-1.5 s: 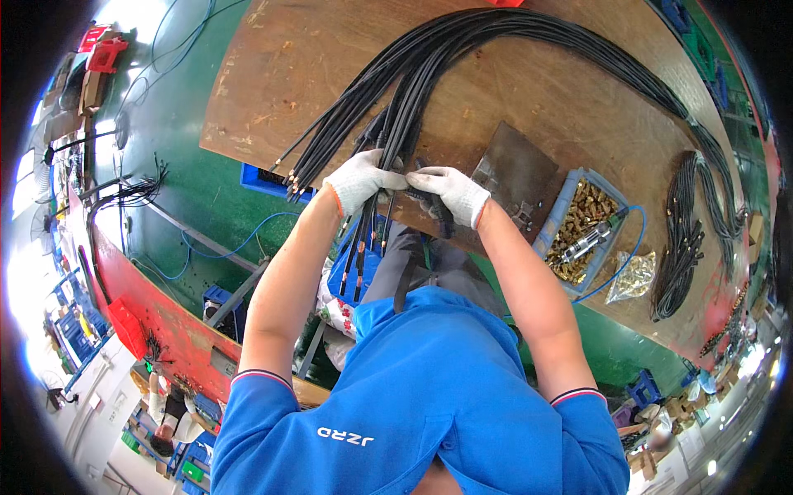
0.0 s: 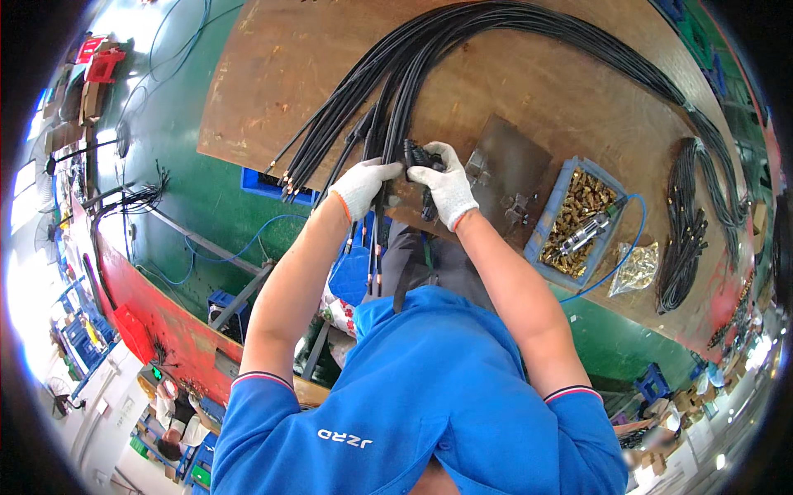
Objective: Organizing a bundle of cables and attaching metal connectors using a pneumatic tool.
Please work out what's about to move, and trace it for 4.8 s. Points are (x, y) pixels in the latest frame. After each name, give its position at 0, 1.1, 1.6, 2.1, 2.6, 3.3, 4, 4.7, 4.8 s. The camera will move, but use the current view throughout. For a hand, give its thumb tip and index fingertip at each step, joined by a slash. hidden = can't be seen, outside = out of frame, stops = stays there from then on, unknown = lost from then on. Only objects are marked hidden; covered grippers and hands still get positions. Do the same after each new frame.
long black cable bundle: (461, 20) (429, 49) (425, 50) (456, 27) (421, 32) (434, 28) (435, 42) (443, 30) (440, 29)
handful of black rubber sleeves: (424, 167) (478, 287) (482, 294) (435, 221) (406, 160) (405, 177) (456, 252) (432, 224) (421, 207)
left hand: (400, 162)/(402, 166) (407, 158)/(409, 160) (406, 157)/(406, 156) (412, 165)/(410, 166) (378, 158)/(378, 166) (387, 165)/(387, 168) (412, 168)/(411, 171) (425, 177)/(422, 175) (411, 173)/(411, 174)
right hand: (411, 174)/(423, 152) (471, 306)/(471, 281) (475, 310)/(474, 286) (420, 229)/(428, 211) (396, 147)/(407, 139) (389, 187)/(398, 168) (445, 268)/(447, 249) (415, 218)/(414, 211) (402, 201)/(401, 196)

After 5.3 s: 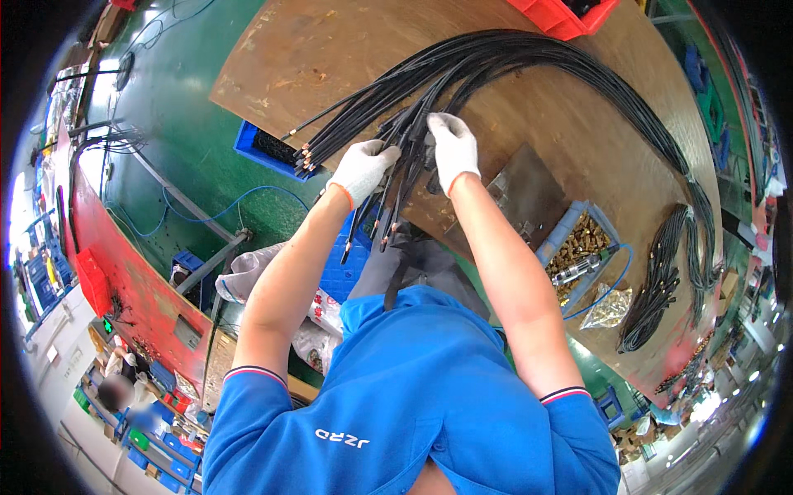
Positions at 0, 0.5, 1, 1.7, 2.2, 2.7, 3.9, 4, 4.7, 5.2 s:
long black cable bundle: (486, 49) (497, 48) (506, 50) (498, 57) (490, 53) (485, 49) (478, 45) (482, 46) (511, 47) (558, 52)
handful of black rubber sleeves: (431, 155) (428, 193) (432, 203) (453, 277) (436, 254) (430, 156) (435, 172) (445, 175) (465, 215) (476, 234)
left hand: (401, 150)/(398, 163) (426, 154)/(425, 162) (407, 167)/(414, 171) (434, 180)/(434, 185) (438, 190)/(436, 192) (396, 213)/(394, 199) (426, 180)/(426, 164) (416, 168)/(413, 152) (362, 131)/(347, 119) (354, 119)/(342, 111)
right hand: (430, 120)/(431, 118) (416, 203)/(419, 170) (420, 204)/(415, 186) (445, 290)/(442, 265) (423, 250)/(422, 235) (427, 118)/(425, 117) (423, 167)/(421, 162) (435, 162)/(434, 161) (463, 197)/(462, 201) (475, 219)/(471, 223)

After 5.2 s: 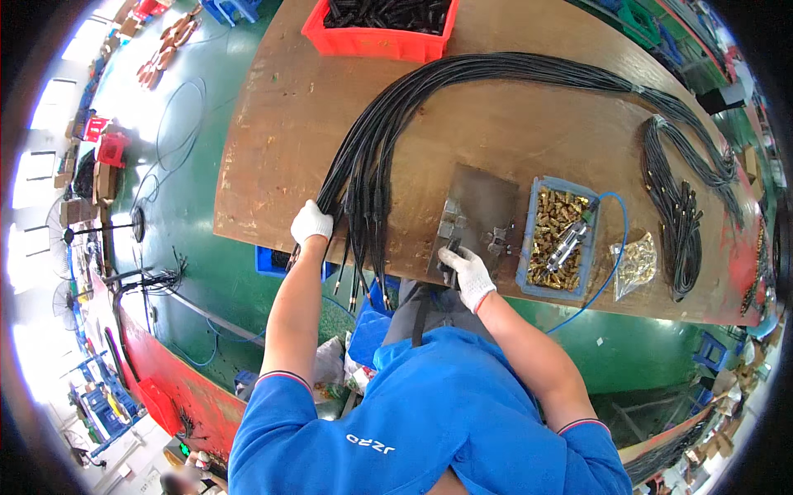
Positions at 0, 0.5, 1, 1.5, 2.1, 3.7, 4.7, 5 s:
long black cable bundle: (446, 71) (434, 76) (411, 79) (407, 84) (392, 101) (407, 89) (389, 104) (385, 107)
handful of black rubber sleeves: (450, 261) (387, 246) (367, 225) (373, 241) (372, 310) (383, 220) (373, 320) (368, 323)
left hand: (324, 214)/(314, 211) (329, 227)/(319, 221) (341, 234)/(353, 234) (346, 234)/(356, 235) (356, 238)/(359, 236) (350, 232)/(351, 235) (360, 234)/(362, 236) (361, 234)/(363, 235)
right hand: (442, 249)/(443, 254) (370, 225)/(369, 231) (353, 204)/(351, 208) (361, 225)/(361, 225) (361, 318)/(365, 307) (373, 200)/(376, 203) (367, 332)/(361, 321) (363, 338)/(358, 324)

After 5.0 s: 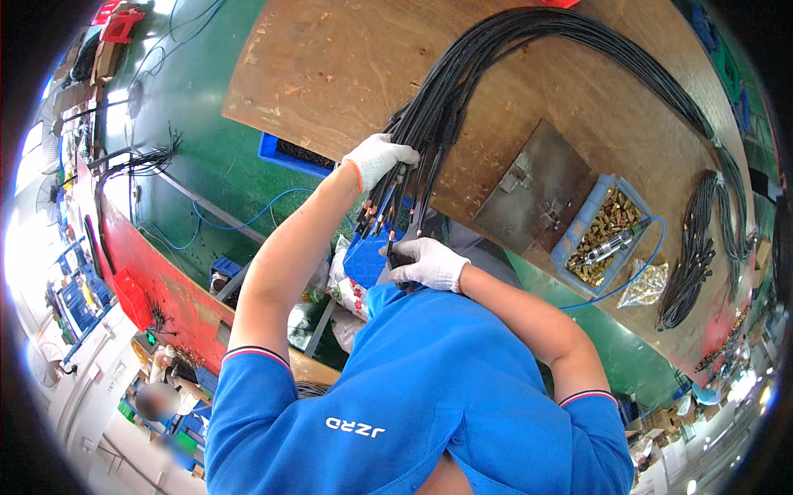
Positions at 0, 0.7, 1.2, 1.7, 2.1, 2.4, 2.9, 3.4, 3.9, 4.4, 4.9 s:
long black cable bundle: (498, 28) (522, 23) (547, 23) (547, 35) (538, 35) (537, 39) (551, 35) (540, 18) (545, 20) (532, 23) (521, 30)
handful of black rubber sleeves: (398, 259) (418, 183) hidden hidden hidden hidden hidden hidden hidden hidden hidden
handful of black rubber sleeves: hidden hidden hidden outside outside outside outside (491, 138) (454, 177) (446, 228) (428, 252)
left hand: (418, 155)/(417, 156) (413, 154)/(411, 155) (384, 144)/(378, 139) (372, 145)/(369, 139) (373, 144)/(369, 140) (374, 146)/(369, 142) (375, 142)/(371, 137) (386, 141)/(384, 143) (430, 158)/(434, 156) (423, 163)/(424, 163) (421, 161)/(425, 157)
right hand: (391, 275)/(384, 255) (408, 182)/(416, 169) (484, 87)/(491, 83) outside outside outside outside (481, 160)/(462, 142) (431, 173)/(428, 166) (429, 228)/(431, 217) (417, 263)/(423, 251)

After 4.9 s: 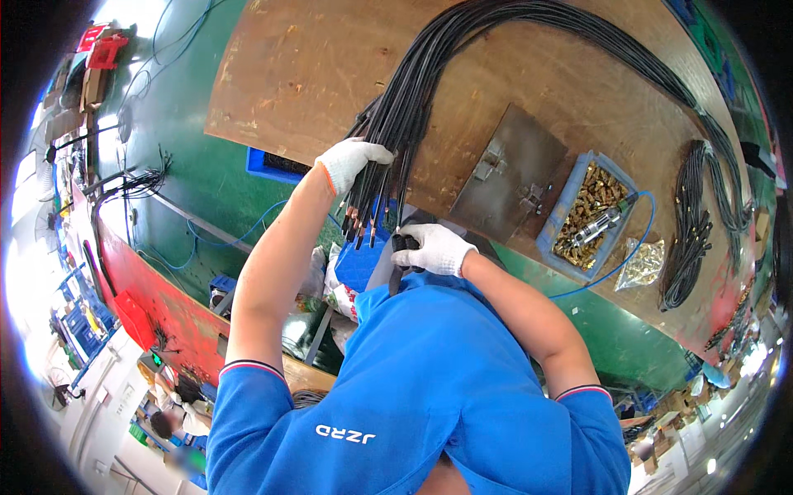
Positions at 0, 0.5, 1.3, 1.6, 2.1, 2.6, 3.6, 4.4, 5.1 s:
long black cable bundle: (477, 16) (457, 25) (474, 13) (479, 10) (465, 13) stops
handful of black rubber sleeves: (405, 246) (398, 270) (403, 215) (427, 148) (409, 197) (392, 255) (392, 230) (424, 155) (395, 231)
left hand: (391, 157)/(396, 153) (400, 157)/(404, 157) (399, 156)/(400, 155) (376, 146)/(376, 152) (387, 153)/(394, 149) (395, 152)/(399, 151) (395, 155)/(395, 156) (380, 137)/(386, 143) (391, 150)/(391, 149)
right hand: (395, 259)/(403, 248) (389, 283)/(392, 269) (390, 213)/(390, 210) (397, 131)/(403, 138) (395, 201)/(396, 193) (383, 274)/(386, 254) (375, 225)/(378, 230) (419, 123)/(415, 118) (389, 242)/(387, 223)

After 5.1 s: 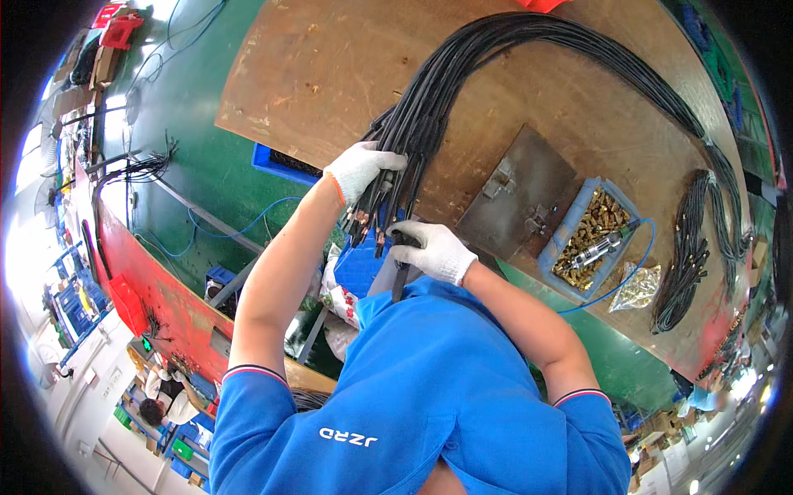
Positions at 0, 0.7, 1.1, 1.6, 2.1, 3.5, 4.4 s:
long black cable bundle: (493, 32) (494, 33) (503, 29) (488, 31) (501, 30) (488, 32) (521, 28)
handful of black rubber sleeves: (403, 243) (403, 262) (411, 182) (416, 154) (435, 177) (400, 215) hidden
left hand: (404, 161)/(403, 160) (411, 164)/(409, 162) (401, 149)/(398, 157) (404, 147)/(407, 151) (392, 151)/(401, 151) (404, 157)/(403, 158) (359, 143)/(348, 139)
right hand: (395, 253)/(394, 233) (392, 271)/(393, 262) (403, 164)/(404, 167) (421, 132)/(425, 111) (434, 164)/(441, 144) (388, 216)/(391, 202) (532, 53)/(532, 45)

